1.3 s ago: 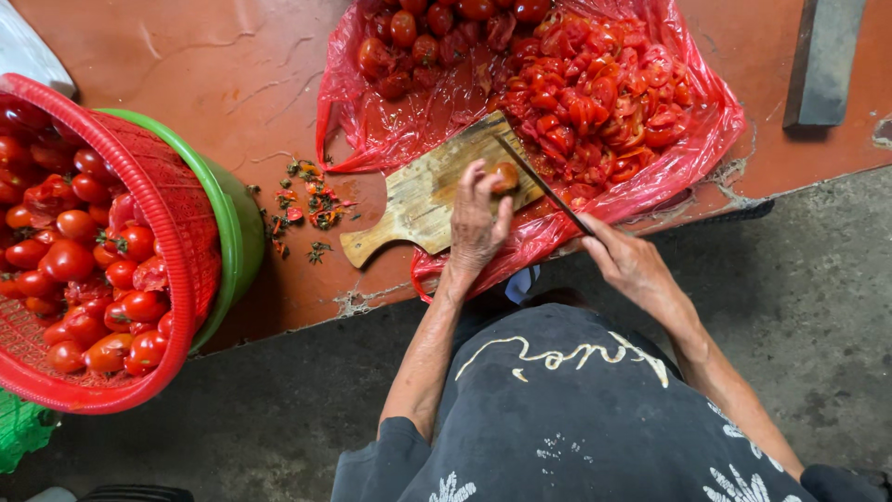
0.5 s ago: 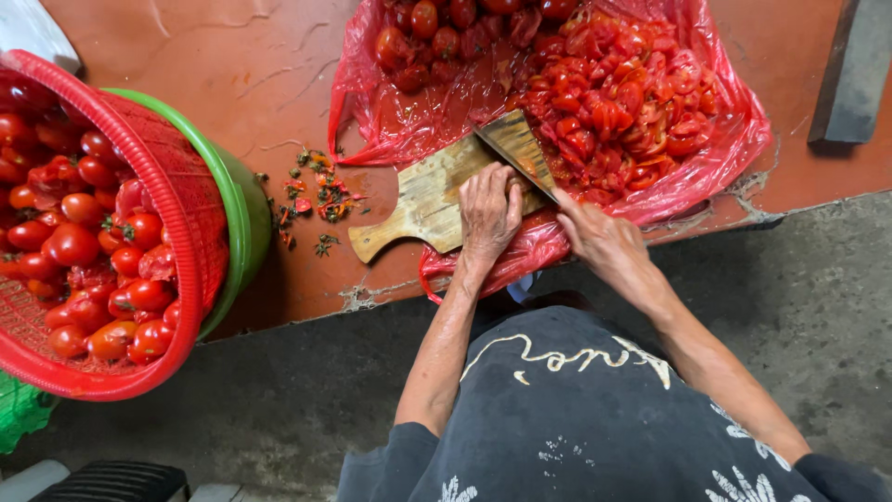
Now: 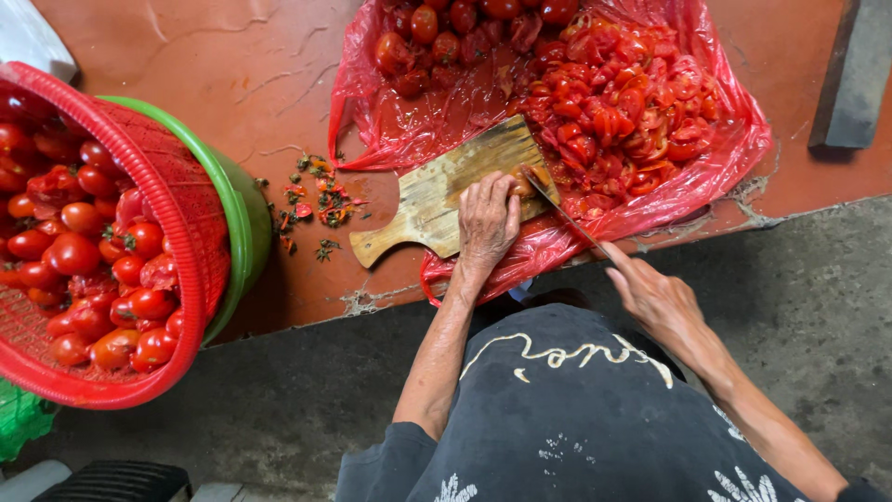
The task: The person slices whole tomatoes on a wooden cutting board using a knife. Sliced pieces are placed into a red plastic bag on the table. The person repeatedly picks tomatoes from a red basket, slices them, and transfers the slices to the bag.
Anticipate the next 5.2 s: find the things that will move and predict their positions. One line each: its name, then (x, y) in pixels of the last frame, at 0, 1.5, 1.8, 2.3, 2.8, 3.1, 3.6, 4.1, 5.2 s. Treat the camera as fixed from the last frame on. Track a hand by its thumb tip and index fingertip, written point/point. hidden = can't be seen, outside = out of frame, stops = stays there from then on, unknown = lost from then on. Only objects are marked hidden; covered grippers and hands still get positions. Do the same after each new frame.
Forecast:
kitchen knife: (563, 213) (555, 215) (550, 202) (554, 216) (543, 184) (593, 147) (533, 202) (544, 187) (528, 200)
small red tomato: (446, 47) (446, 47) (446, 47) (446, 47) (446, 47) (446, 47) (448, 49) (450, 85) (508, 166)
left hand: (515, 197)/(511, 179) (520, 199)/(514, 183) (518, 195)/(513, 181) (516, 203)/(512, 189) (522, 188)/(519, 181) (523, 126)/(517, 116) (449, 67)/(439, 72) (442, 89)/(442, 95) (496, 190)/(492, 184)
right hand: (612, 277)/(605, 241) (595, 266)/(586, 232) (603, 256)/(597, 224) (600, 280)/(590, 246) (591, 246)/(586, 214) (626, 216)/(627, 184) (573, 262)/(570, 230) (579, 253)/(578, 222) (573, 259)/(567, 225)

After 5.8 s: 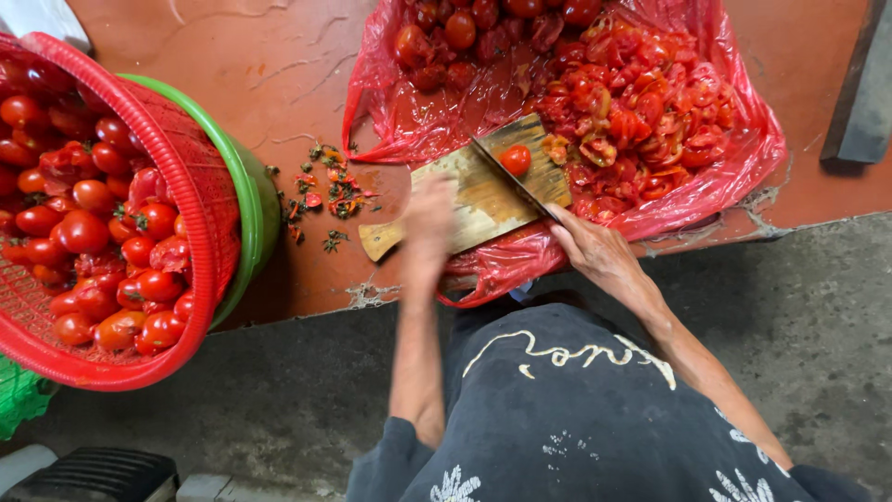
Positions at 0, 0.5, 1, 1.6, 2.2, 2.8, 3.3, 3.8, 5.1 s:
kitchen knife: (516, 181) (564, 187) (582, 187) (573, 217) (582, 220) (566, 211) (575, 209) (558, 174) (571, 219)
small red tomato: (514, 159) (514, 159) (516, 158) (545, 185) (541, 189) (540, 197) (544, 188) (542, 173) (539, 181)
left hand: (444, 180)/(450, 176) (327, 223)/(308, 212) (517, 169)/(510, 149) (542, 200)/(534, 178) (540, 199)/(538, 181) (540, 205)/(535, 186) (545, 191)/(540, 174) (532, 170)/(526, 170) (534, 197)/(528, 179)
right hand: (556, 235)/(551, 205) (593, 247)/(591, 216) (603, 251)/(607, 218) (602, 281)/(602, 243) (619, 288)/(618, 251) (601, 275)/(598, 237) (617, 275)/(614, 240) (592, 239)/(590, 205) (615, 292)/(612, 253)

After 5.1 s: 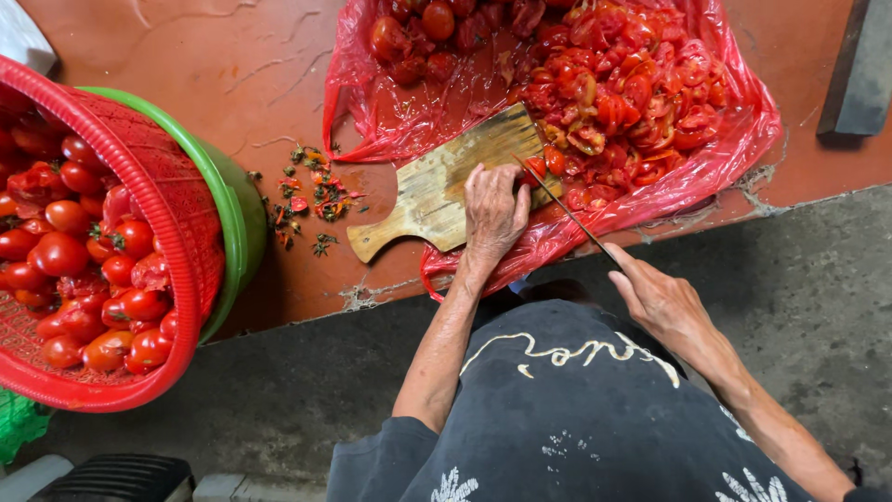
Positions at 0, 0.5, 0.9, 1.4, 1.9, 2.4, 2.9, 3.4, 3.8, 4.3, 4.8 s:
kitchen knife: (564, 208) (532, 158) (535, 170) (560, 152) (558, 157) (546, 174) (569, 190) (541, 191) (574, 187) (567, 199) (536, 154)
large red tomato: (387, 39) (387, 39) (387, 39) (399, 37) (507, 143) (518, 167) (517, 170) (530, 180) (525, 182) (525, 164) (523, 171)
left hand: (525, 188)/(518, 170) (523, 183)/(520, 172) (490, 152)/(488, 143) (397, 47)/(393, 9) (509, 143)/(502, 122) (514, 180)/(506, 153) (516, 176)/(509, 153) (527, 191)/(518, 169) (528, 186)/(518, 167) (513, 166)/(506, 146) (522, 177)/(517, 156)
right hand: (612, 280)/(607, 241) (577, 211)/(573, 180) (583, 247)/(578, 213) (586, 218)/(590, 187) (579, 221)/(582, 192) (570, 244)/(574, 211) (599, 264)/(601, 228) (574, 252)/(571, 217) (602, 262)/(603, 227) (598, 267)/(601, 230) (567, 228)/(567, 193)

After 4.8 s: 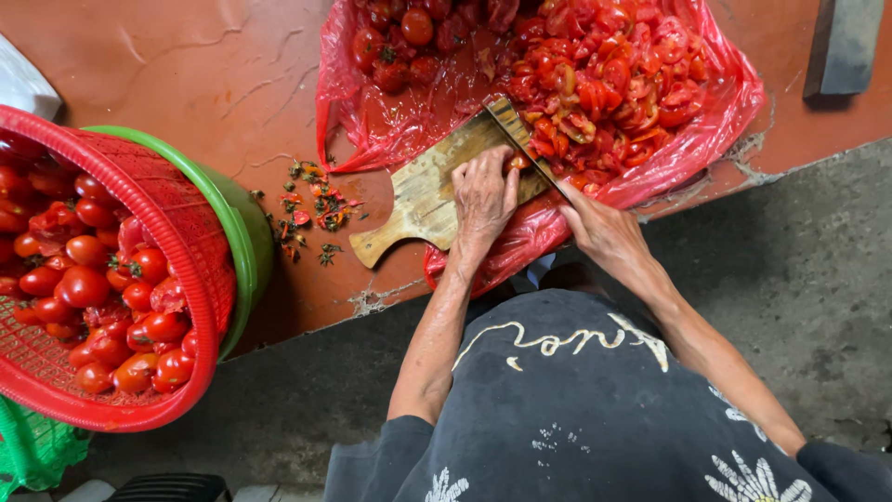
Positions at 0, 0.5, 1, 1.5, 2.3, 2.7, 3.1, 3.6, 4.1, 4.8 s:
kitchen knife: (527, 145) (523, 145) (518, 146) (530, 161) (558, 111) (513, 161) (535, 128) (547, 158) (571, 168) (560, 192)
large red tomato: (516, 163) (517, 166) (512, 169) (494, 134) hidden hidden hidden hidden hidden hidden
red tomato with stem: (390, 74) (390, 74) (390, 74) (390, 74) (390, 74) (398, 71) (415, 104) (510, 167) (504, 170) (496, 173)
left hand: (516, 170)/(509, 149) (516, 175)/(508, 158) (510, 180)/(507, 164) (492, 154)/(482, 134) (502, 98)/(498, 77) (410, 78)/(382, 54) (421, 109)/(407, 89) (516, 170)/(500, 150) (505, 145)/(502, 141) (478, 167)/(493, 152)
right hand: (565, 215)/(562, 180) (566, 220)/(563, 188) (554, 212)/(548, 179) (572, 225)/(567, 192) (593, 179)/(592, 148) (559, 218)/(553, 185) (570, 186)/(568, 156) (587, 223)/(585, 190) (605, 237)/(604, 204) (601, 253)/(597, 221)

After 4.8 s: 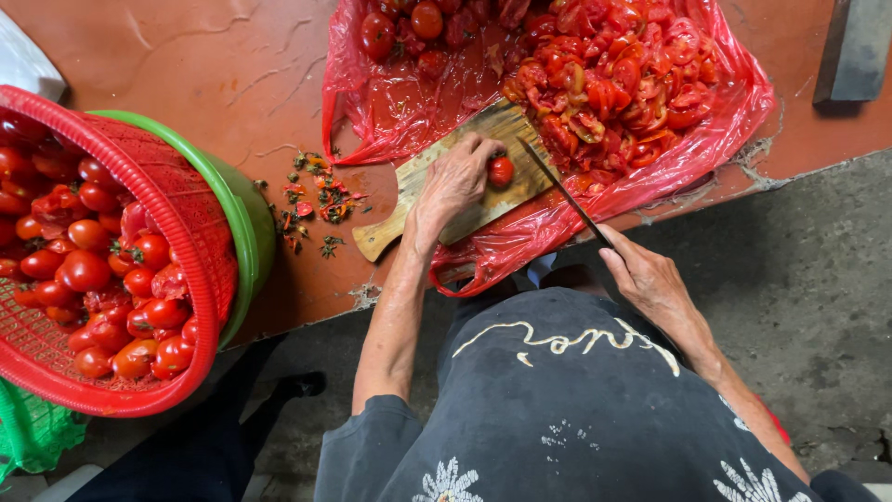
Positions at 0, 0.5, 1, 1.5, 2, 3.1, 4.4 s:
kitchen knife: (564, 191) (539, 196) (513, 149) (511, 155) (544, 192) (573, 183) (529, 158)
red tomato with stem: (500, 170) (519, 163) (519, 156) (521, 153) (520, 155) (447, 142) (511, 168)
left hand: (483, 164)/(499, 149) (510, 181)/(497, 170) (510, 173)/(501, 170) (505, 173)/(488, 157) (502, 160)/(495, 157) (384, 157)/(380, 150) (511, 173)/(504, 153)
right hand: (603, 254)/(600, 222) (581, 260)/(575, 225) (550, 217)/(546, 184) (548, 211)/(545, 181) (584, 249)/(577, 214) (614, 250)/(611, 220) (573, 228)/(569, 198)

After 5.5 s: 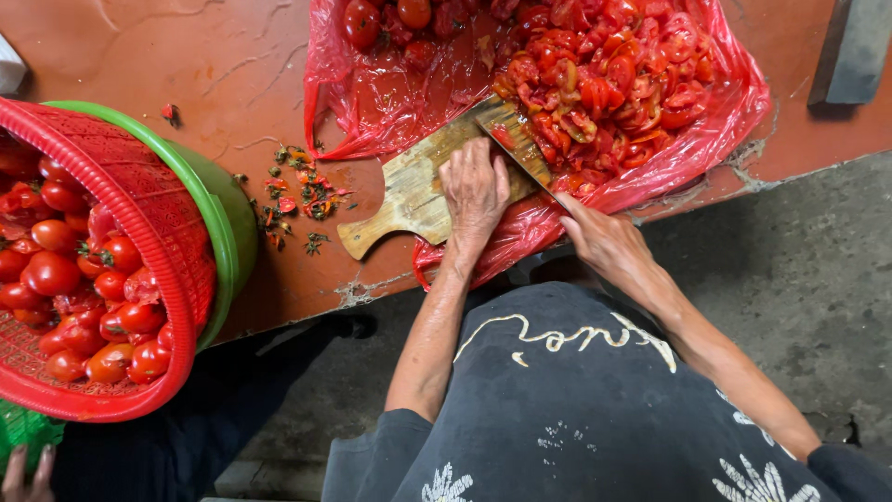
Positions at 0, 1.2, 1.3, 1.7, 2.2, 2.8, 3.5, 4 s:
kitchen knife: (520, 149) (566, 158) (564, 160) (546, 156) (543, 143) (559, 196) (577, 184) (535, 173)
red tomato with stem: (499, 144) (504, 167) (503, 162) hidden hidden hidden hidden hidden
small dark red tomato: (420, 53) (420, 53) (420, 53) (426, 50) (507, 139) (516, 152) (525, 139) hidden
left hand: (499, 163)/(487, 142) (502, 172)/(500, 159) (502, 168)/(498, 154) (431, 71)/(416, 40) (500, 140)/(492, 131) (511, 163)/(508, 151) (515, 134)/(515, 119) (398, 60)/(397, 48)
right hand: (564, 224)/(559, 190) (600, 224)/(597, 192) (600, 227)/(599, 193) (578, 219)/(577, 190) (578, 207)/(578, 179) (602, 257)/(597, 223) (617, 246)/(614, 212) (576, 238)/(576, 207)

